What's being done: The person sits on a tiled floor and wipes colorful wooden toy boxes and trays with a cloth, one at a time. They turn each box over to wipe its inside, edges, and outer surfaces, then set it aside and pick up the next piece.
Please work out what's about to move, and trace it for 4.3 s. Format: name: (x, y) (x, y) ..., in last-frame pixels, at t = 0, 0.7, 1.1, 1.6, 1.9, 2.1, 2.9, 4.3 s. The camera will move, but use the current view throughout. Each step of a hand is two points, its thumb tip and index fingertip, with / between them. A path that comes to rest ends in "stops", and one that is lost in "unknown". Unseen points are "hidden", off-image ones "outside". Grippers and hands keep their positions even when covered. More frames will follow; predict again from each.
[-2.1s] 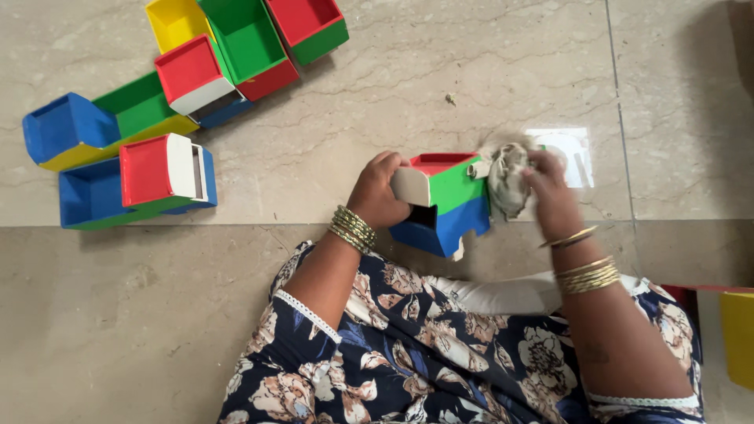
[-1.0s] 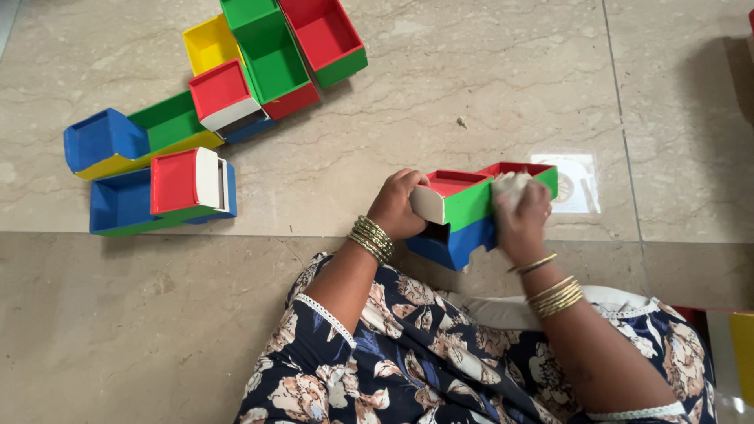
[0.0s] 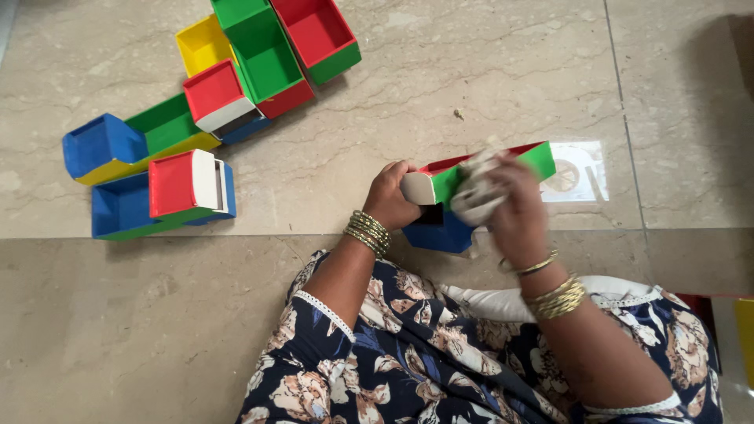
green, red and blue wooden toy truck: (455, 188) (477, 194) (462, 195) (468, 190) (478, 189) (459, 182) (473, 175) (476, 203)
off-white wiping cloth: (476, 188) (538, 175) (511, 221) (498, 194) (555, 162) (477, 183) (436, 205) (425, 220)
left hand: (423, 202)/(416, 174) (422, 204)/(419, 179) (426, 206)/(423, 181) (423, 204)/(421, 177) (424, 194)/(416, 165) (426, 190)/(397, 148) (426, 183)/(406, 139) (409, 159)/(412, 161)
right hand: (497, 193)/(491, 172) (565, 151)/(567, 152) (468, 190)/(476, 175) (510, 170)/(513, 154) (549, 156)/(579, 138) (468, 198)/(489, 166) (446, 230)/(433, 202) (428, 234)/(421, 220)

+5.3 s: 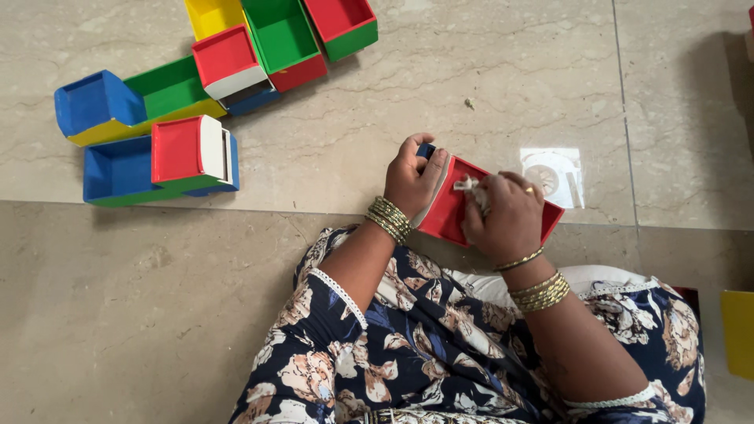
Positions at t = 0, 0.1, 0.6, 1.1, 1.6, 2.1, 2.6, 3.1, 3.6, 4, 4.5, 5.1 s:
green, red and blue wooden toy truck: (465, 200) (475, 190) (480, 174) (480, 182) (483, 173) (491, 173) (490, 178) (480, 193) (469, 182) (470, 189) (478, 195) (480, 196)
off-white wiping cloth: (474, 192) (461, 204) (533, 192) (486, 155) (534, 217) (435, 172) (494, 152) (559, 206) (487, 197) (505, 190) (487, 198) (486, 191)
left hand: (441, 154)/(431, 143) (437, 150)/(424, 139) (455, 169)/(447, 154) (456, 200)/(450, 192) (436, 176)/(422, 141) (436, 190)/(444, 142) (449, 192)/(453, 144) (442, 186)/(428, 133) (421, 167)/(403, 136) (436, 182)/(414, 134) (437, 185)/(431, 138) (440, 183)/(431, 135)
right hand: (470, 198)/(481, 189) (459, 212)/(468, 202) (553, 167)/(556, 160) (492, 159)/(494, 150) (546, 171)/(551, 173) (442, 171)/(438, 141) (504, 151)/(504, 133) (554, 222)/(565, 206) (503, 195)/(503, 185) (525, 177)/(539, 173) (484, 210)/(476, 189) (485, 209)/(477, 198)

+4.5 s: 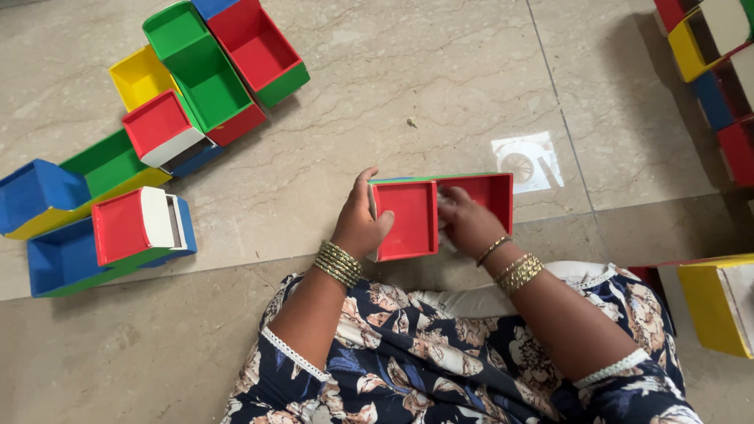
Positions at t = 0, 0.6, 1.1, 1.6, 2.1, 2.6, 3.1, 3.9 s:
off-white wiping cloth: (445, 212) (443, 205) (461, 215) (462, 196) (448, 202) (458, 216) (526, 199) (461, 207)
left hand: (389, 212)/(374, 167) (391, 210)/(373, 165) (388, 208)/(380, 165) (387, 205)/(376, 164) (385, 207)/(377, 167) (391, 210)/(388, 169) (409, 236)/(422, 190) (395, 242)/(390, 172)
right hand: (444, 224)/(432, 205) (445, 224)/(435, 214) (476, 219)/(475, 214) (487, 201)/(484, 188) (434, 234)/(423, 218) (466, 222)/(478, 206) (520, 235)/(487, 196) (449, 217)/(457, 196)

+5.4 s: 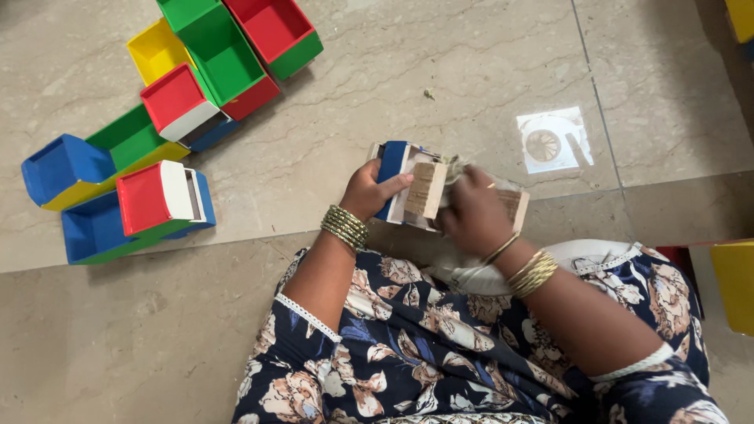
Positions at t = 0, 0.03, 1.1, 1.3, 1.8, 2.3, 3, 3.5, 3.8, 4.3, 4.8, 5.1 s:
green, red and blue wooden toy truck: (438, 191) (438, 192) (430, 182) (428, 181) (437, 176) (449, 183) (435, 161) (442, 163) (435, 161) (434, 164) (433, 163) (436, 180)
off-white wiping cloth: (455, 172) (451, 170) (451, 172) (442, 173) (447, 199) (493, 189) (477, 172) (480, 146) (463, 170) (487, 144) (489, 161) (455, 163)
left hand: (408, 177)/(402, 174) (407, 176)/(401, 173) (431, 184)/(419, 181) (430, 180)/(421, 176) (428, 182)/(420, 171) (414, 172)/(407, 164) (394, 152)/(388, 153) (403, 162)/(394, 157) (393, 156)/(388, 159) (410, 178)/(398, 165) (408, 184)/(391, 173) (428, 219)/(412, 177)
right hand: (444, 208)/(447, 187) (443, 211)/(443, 192) (444, 194)/(443, 172) (441, 193)/(443, 175) (446, 216)/(455, 198) (498, 200)/(502, 182) (483, 188)/(481, 164) (465, 185)/(476, 165) (471, 207)/(460, 192) (463, 203)/(471, 174) (490, 176)/(493, 160) (467, 187)/(470, 179)

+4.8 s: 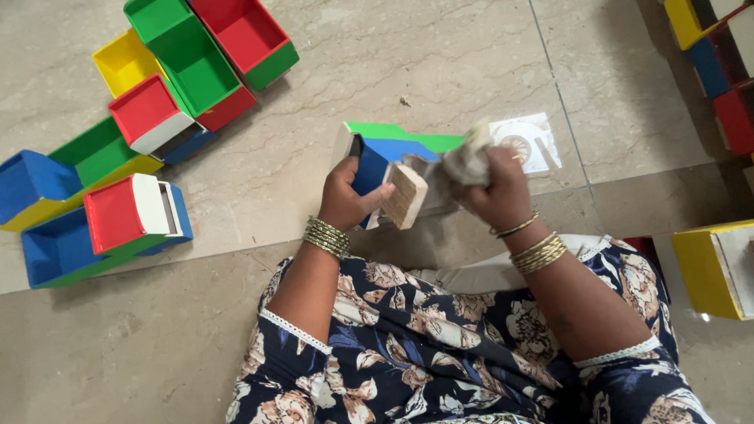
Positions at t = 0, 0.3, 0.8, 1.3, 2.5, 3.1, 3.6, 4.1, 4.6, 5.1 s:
green, red and blue wooden toy truck: (412, 167) (416, 182) (419, 176) (422, 175) (406, 173) (406, 175) (405, 175) (405, 182) (395, 177) (404, 180)
off-white wiping cloth: (467, 163) (434, 166) (451, 169) (462, 175) (464, 175) (436, 198) (471, 168) (480, 146) (453, 214) (430, 165)
left hand: (390, 188)/(373, 178) (411, 221)/(393, 181) (404, 212)/(384, 177) (409, 211)/(389, 179) (393, 188)/(379, 165) (368, 164)/(359, 159) (370, 166)/(359, 160) (361, 164)/(358, 159) (346, 157)/(347, 156) (361, 161)/(363, 156)
right hand: (468, 178)/(470, 162) (447, 189)/(450, 181) (457, 164)/(460, 153) (476, 160)/(473, 152) (488, 182)/(482, 153) (455, 213)/(450, 199) (452, 175)/(459, 150) (478, 152)/(484, 134) (455, 218)/(453, 207) (427, 217)/(415, 193)

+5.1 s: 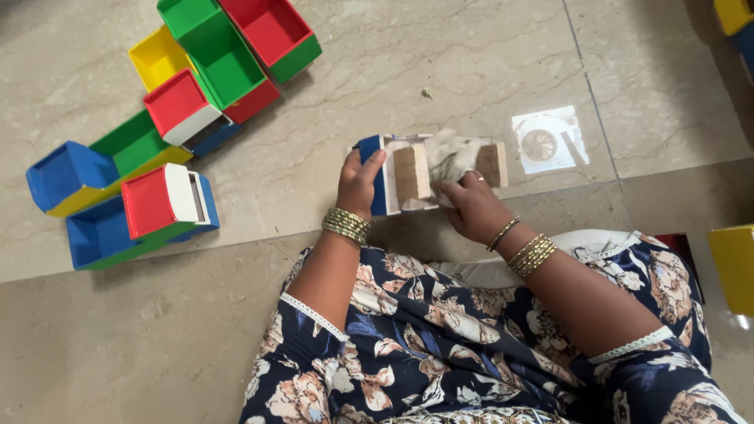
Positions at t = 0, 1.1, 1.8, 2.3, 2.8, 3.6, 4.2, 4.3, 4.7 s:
green, red and blue wooden toy truck: (424, 172) (458, 173) (436, 170) (440, 152) (449, 154) (442, 178) (431, 185) (427, 179) (421, 176)
off-white wiping cloth: (451, 158) (436, 178) (474, 232) (488, 161) (552, 145) (741, 96) (565, 156) (547, 163) (490, 182)
left hand: (381, 153)/(384, 148) (399, 167)/(405, 158) (399, 160)/(385, 147) (408, 191)/(398, 153) (396, 174)/(411, 148) (390, 161)/(370, 126) (367, 153)/(360, 141) (360, 150)/(354, 138) (362, 149)/(351, 133)
right hand: (447, 210)/(435, 186) (439, 232)/(434, 230) (486, 214)/(478, 202) (520, 187)/(528, 188) unknown

